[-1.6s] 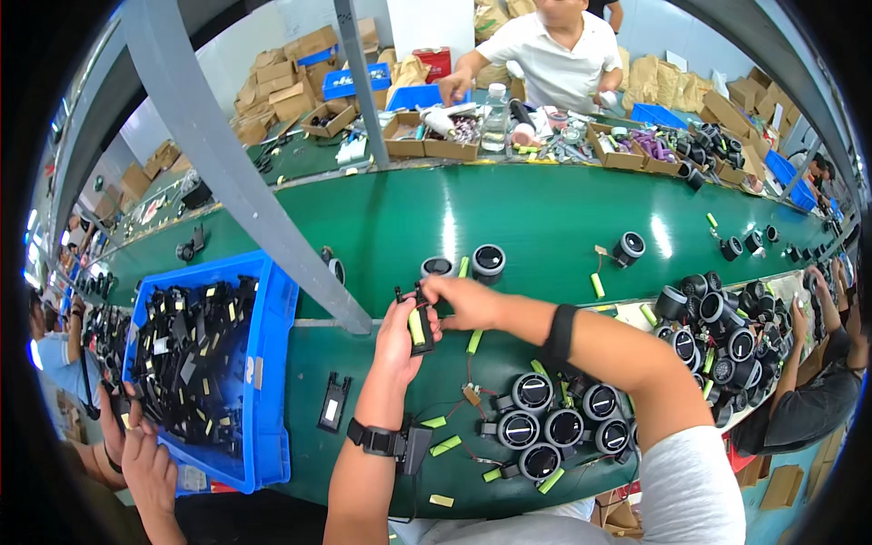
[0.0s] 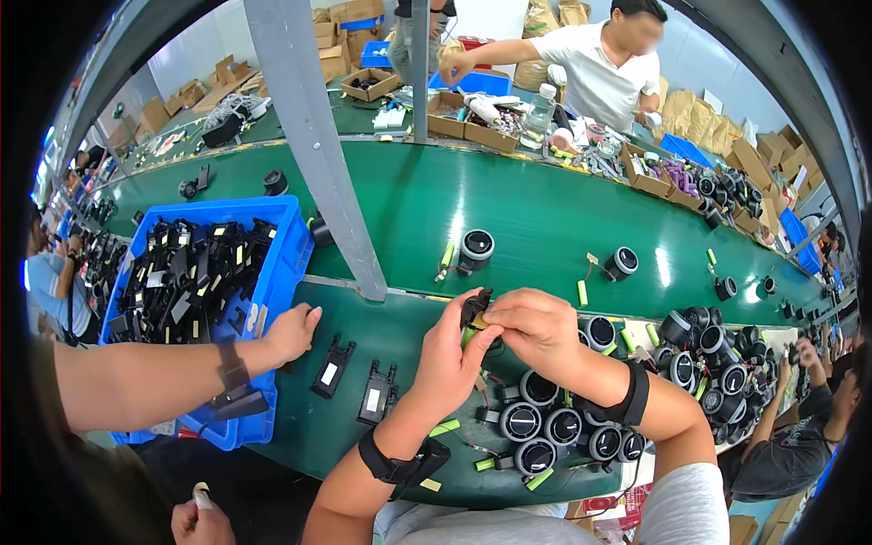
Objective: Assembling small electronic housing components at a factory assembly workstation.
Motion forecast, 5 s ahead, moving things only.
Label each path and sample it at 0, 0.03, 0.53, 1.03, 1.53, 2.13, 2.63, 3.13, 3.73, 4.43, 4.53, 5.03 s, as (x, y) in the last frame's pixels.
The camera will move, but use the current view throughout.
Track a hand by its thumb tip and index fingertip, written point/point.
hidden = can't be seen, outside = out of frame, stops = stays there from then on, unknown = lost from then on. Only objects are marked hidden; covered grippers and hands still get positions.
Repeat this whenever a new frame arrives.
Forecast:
black housing plate: (474, 309) (474, 310) (460, 314) (458, 317) (460, 322) (463, 326) (458, 323) (435, 277) (454, 254) (476, 226) stops
black housing plate: hidden hidden (327, 366) (327, 366) (327, 366) (327, 366) (327, 366) (327, 366) (326, 354) (324, 351) (340, 355) (398, 323)
round black unit with wired green battery: (476, 249) (476, 249) (476, 249) (476, 249) (476, 249) (476, 249) (476, 249) (476, 249) (476, 249) (435, 211) (435, 212) (444, 320)
left hand: (499, 327)/(481, 296) (496, 327)/(480, 295) (480, 319)/(473, 289) (492, 336)/(472, 295) (498, 342)/(477, 303) (484, 339)/(473, 309) (473, 326)/(474, 304) (452, 275)/(454, 275) (344, 359)/(318, 339) (324, 332)/(319, 324) (337, 327)/(339, 316) (384, 301)/(395, 286)
right hand: (495, 326)/(490, 317) (494, 325)/(489, 317) (484, 320)/(479, 314) (485, 332)/(485, 324) (488, 339)/(491, 328) (479, 336)/(477, 330) (481, 328)/(475, 323) (454, 280)/(454, 275) (384, 224)/(377, 216) (438, 268)/(432, 257) (433, 260)/(426, 253) (434, 306)/(432, 291)

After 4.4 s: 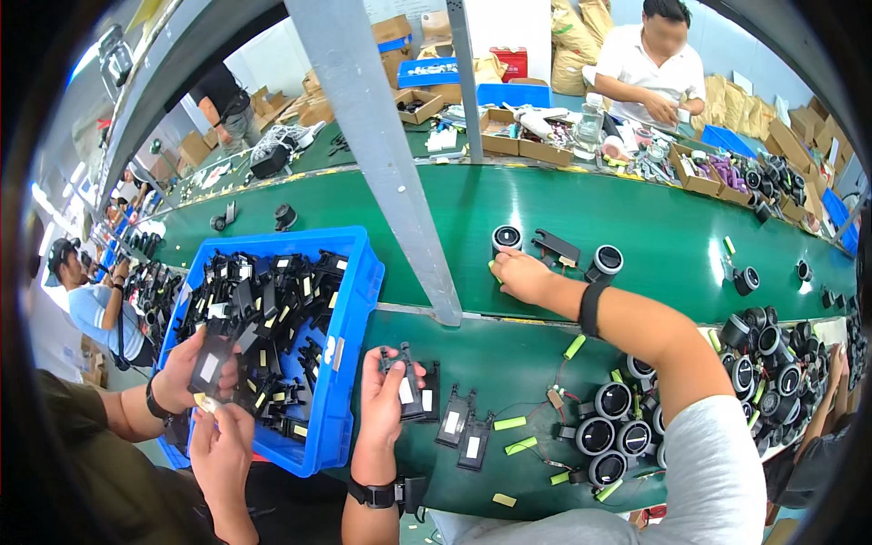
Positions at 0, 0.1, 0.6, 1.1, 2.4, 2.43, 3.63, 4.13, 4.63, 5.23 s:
black housing plate: (406, 384) (424, 387) (479, 353) (519, 370) (497, 364) (497, 364) (522, 379) (543, 393) (547, 394) (561, 320)
round black unit with wired green battery: (507, 241) (504, 241) (524, 349) (548, 382) (534, 356) (535, 358) hidden hidden hidden (543, 339)
left hand: (400, 363)/(395, 355) (415, 357)/(415, 346) (459, 330)/(467, 313) (501, 341)/(502, 324) (505, 351)/(500, 337) (508, 350)/(501, 336) (546, 371)/(526, 343) (555, 386)/(537, 363) (545, 377)/(544, 365) (548, 399)/(512, 362)
right hand: (505, 290)/(499, 280) (499, 282)/(492, 275) (510, 332)/(507, 317) (520, 343)/(526, 326) (549, 341)/(533, 323) (551, 339)/(535, 321) (548, 366)/(547, 356) (559, 389)/(550, 378) (554, 390)/(551, 380) (575, 301)/(572, 297)

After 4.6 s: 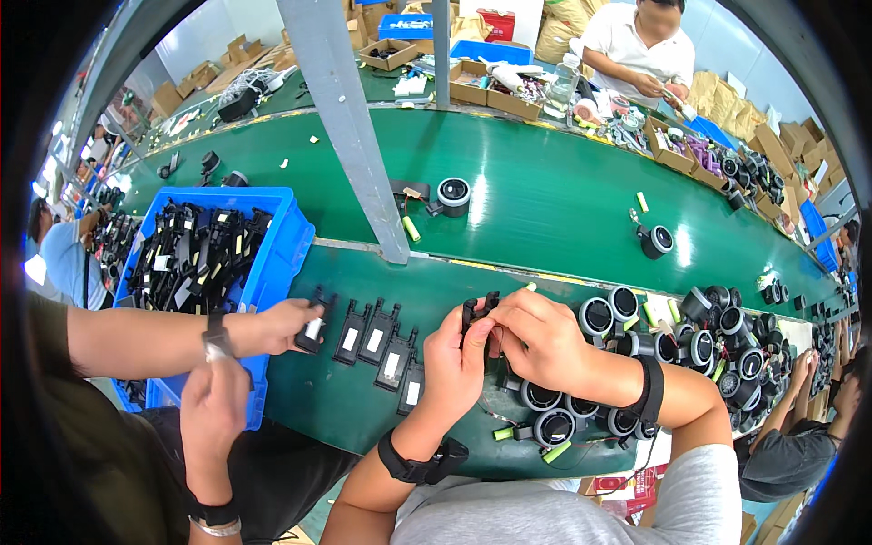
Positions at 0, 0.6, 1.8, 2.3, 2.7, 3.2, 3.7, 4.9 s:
black housing plate: (478, 316) (507, 252) (525, 201) stops
black housing plate: (413, 387) hidden (435, 372) (439, 376) (447, 364) (445, 330) (452, 326) (452, 301)
round black unit with wired green battery: hidden (488, 273) (505, 195) stops
round black unit with wired green battery: (452, 195) (452, 195) (471, 247) (507, 287) (503, 291) (471, 279) hidden hidden
left hand: (489, 316)/(489, 304) (492, 342)/(457, 300) (442, 392)/(423, 358) (455, 385)/(424, 353) (453, 389)/(430, 341) (455, 326)/(452, 307) (478, 337)/(466, 308) (466, 307)/(461, 292)
right hand: (499, 332)/(495, 319) (529, 245)/(526, 240) (487, 320)/(472, 312) (465, 370)/(458, 366) (477, 350)/(464, 341) (481, 315)/(473, 305) (485, 332)/(477, 324) (471, 307)/(470, 305)

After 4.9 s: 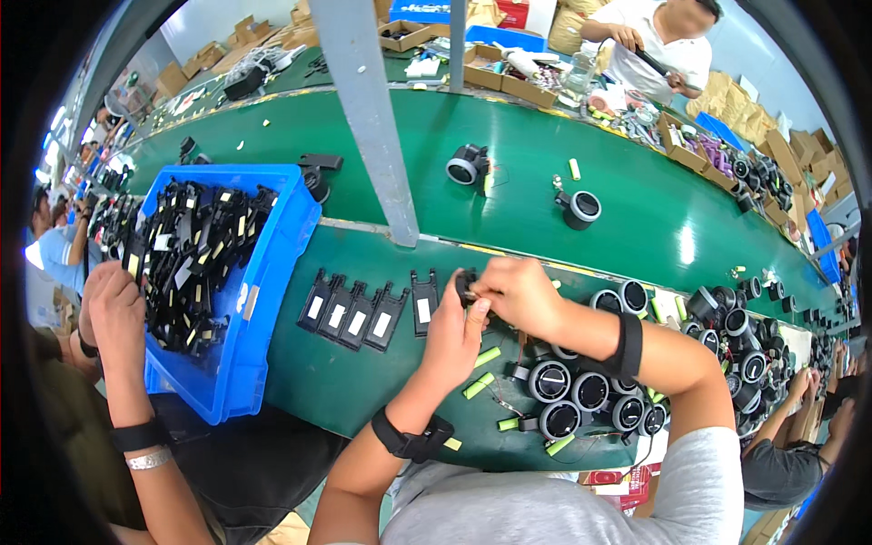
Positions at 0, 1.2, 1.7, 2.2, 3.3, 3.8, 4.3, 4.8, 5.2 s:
black housing plate: (466, 289) (433, 193) (433, 193) (433, 193) hidden hidden hidden hidden hidden
black housing plate: (424, 304) (462, 302) (467, 298) (463, 312) (510, 343) (521, 348) (513, 298) (558, 199) (558, 199)
black housing plate: (384, 319) (384, 319) (384, 319) (384, 319) (384, 319) (384, 319) (384, 319) (455, 337) (458, 329)
round black unit with wired green battery: (582, 208) (538, 227) (524, 244) (487, 252) hidden hidden (557, 354) (529, 202) (529, 202)
left hand: (476, 294)/(471, 279) (464, 277)/(464, 265) (454, 281)/(471, 271) (462, 290)/(468, 280) (519, 356)/(511, 320) (523, 349)/(516, 323) (518, 297)/(507, 277) (465, 377)/(466, 360) (464, 373)/(461, 363)
right hand: (480, 295)/(480, 292) (532, 228)/(544, 230) (497, 287)/(491, 279) (490, 274)/(497, 265) (527, 354)/(524, 345) (529, 349)/(524, 344) (522, 294)/(513, 295) (552, 283)/(541, 276) (516, 352)/(508, 338)

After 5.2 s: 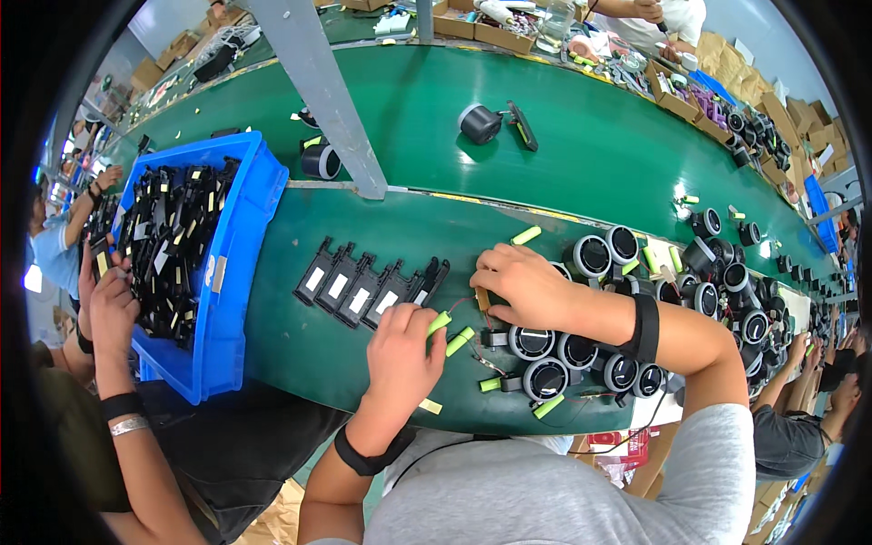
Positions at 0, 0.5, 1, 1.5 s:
black housing plate: (428, 283) (427, 289) (451, 307) (453, 290)
round black unit with wired green battery: (531, 339) (518, 334) (503, 314) (486, 290)
left hand: (440, 332)/(434, 320) (425, 315)/(419, 306) (451, 313)/(425, 292) (462, 289)/(469, 270)
right hand: (495, 306)/(485, 291) (519, 353)/(508, 321) (478, 297)/(480, 287) (492, 278)/(488, 255)

